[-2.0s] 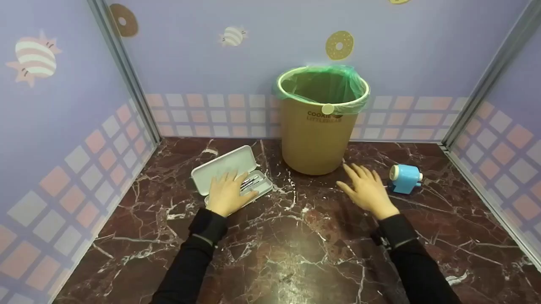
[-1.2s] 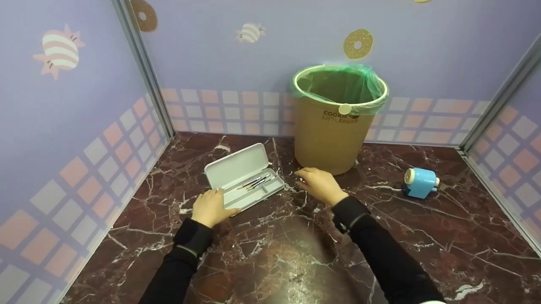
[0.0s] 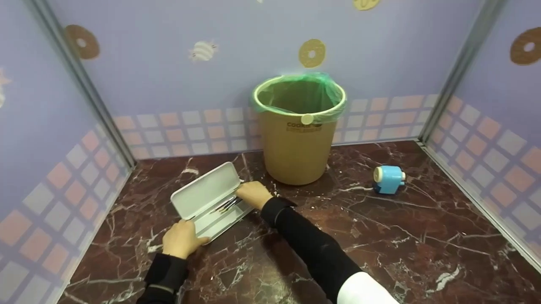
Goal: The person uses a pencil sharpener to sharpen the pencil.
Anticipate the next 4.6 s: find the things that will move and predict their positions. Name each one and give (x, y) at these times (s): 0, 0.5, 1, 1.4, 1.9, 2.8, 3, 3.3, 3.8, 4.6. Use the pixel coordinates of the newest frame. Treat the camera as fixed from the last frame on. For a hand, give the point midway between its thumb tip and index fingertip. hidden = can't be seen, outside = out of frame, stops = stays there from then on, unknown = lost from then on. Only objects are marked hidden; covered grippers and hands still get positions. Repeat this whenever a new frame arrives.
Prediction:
dark blue pencil: (229, 204) (229, 204) (229, 205) (229, 205) (228, 205) (262, 199) (270, 200) (283, 202) (296, 207) (305, 206)
left hand: (199, 234) (200, 233) (198, 234) (197, 234) (198, 235) (199, 235) (198, 235) (199, 235) (198, 235) (264, 206)
right hand: (239, 192) (239, 192) (238, 192) (238, 192) (239, 193) (267, 196) (276, 199) (288, 204) (300, 212) (305, 211)

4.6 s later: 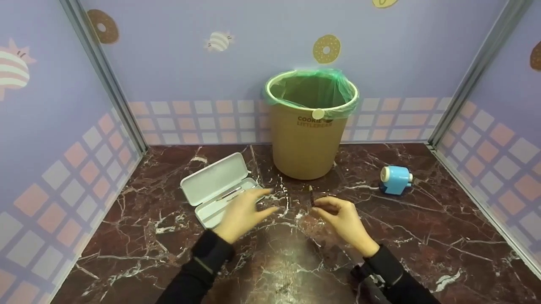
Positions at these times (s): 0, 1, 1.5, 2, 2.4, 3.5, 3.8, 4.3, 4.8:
dark blue pencil: (312, 198) (313, 197) (314, 198) (308, 204) (311, 209) (306, 211) (307, 211) (306, 213) (298, 215)
left hand: (271, 196) (310, 198) (308, 199) (295, 202) (297, 206) (297, 208) (296, 209) (292, 210) (284, 213)
right hand: (310, 205) (310, 206) (311, 206) (314, 203) (314, 207) (316, 209) (317, 209) (327, 205) (382, 179)

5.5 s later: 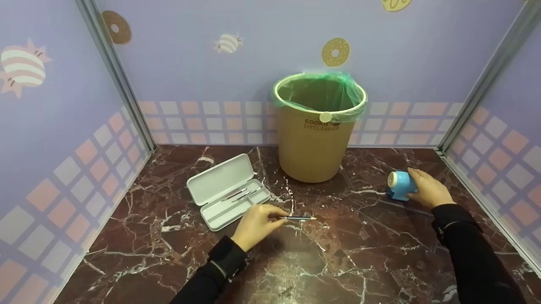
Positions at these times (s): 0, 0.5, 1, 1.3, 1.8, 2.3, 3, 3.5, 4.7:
blue hand-crank pencil sharpener: (402, 185) (403, 185) (391, 193) (366, 205) (333, 224) (326, 229) (321, 232) stops
right hand: (403, 179) (405, 181) (392, 189) (368, 201) (335, 219) (327, 223) (321, 227) stops

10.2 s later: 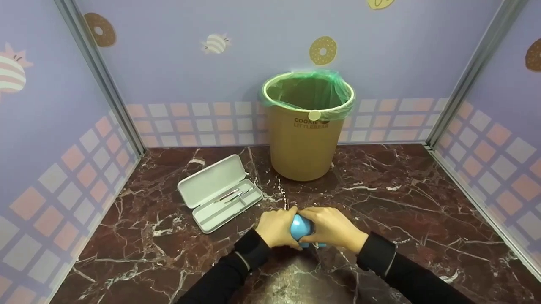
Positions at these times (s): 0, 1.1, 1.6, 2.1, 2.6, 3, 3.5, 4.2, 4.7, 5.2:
right hand: (296, 224) (317, 243) (319, 241) (319, 235) (318, 217) (316, 211) (314, 208) (313, 215) (312, 224) (313, 234)

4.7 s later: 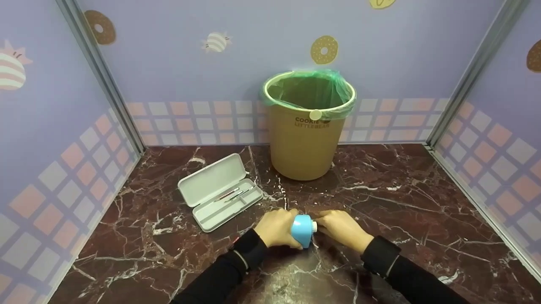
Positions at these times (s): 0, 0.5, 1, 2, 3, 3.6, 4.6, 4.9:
right hand: (312, 224) (313, 234) (316, 245) (316, 245) (319, 226) (318, 213) stops

